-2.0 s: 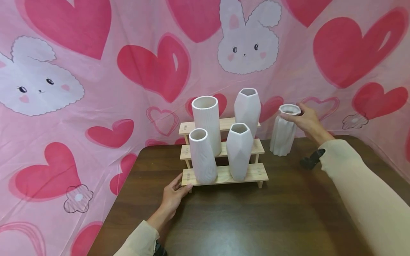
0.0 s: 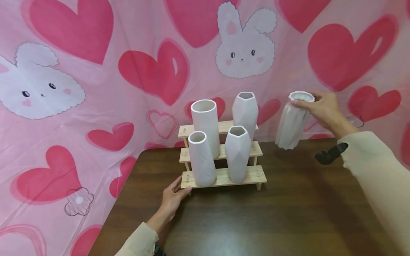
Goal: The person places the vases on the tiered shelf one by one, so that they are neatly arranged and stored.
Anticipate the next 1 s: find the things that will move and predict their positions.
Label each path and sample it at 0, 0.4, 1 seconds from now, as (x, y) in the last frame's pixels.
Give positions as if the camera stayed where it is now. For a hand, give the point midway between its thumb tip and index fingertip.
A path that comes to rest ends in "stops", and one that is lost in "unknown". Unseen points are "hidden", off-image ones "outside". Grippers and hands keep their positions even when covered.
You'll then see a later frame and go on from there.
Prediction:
white ribbed ceramic vase: (293, 121) (292, 107) (279, 94)
right hand: (299, 97) (302, 78) (287, 64)

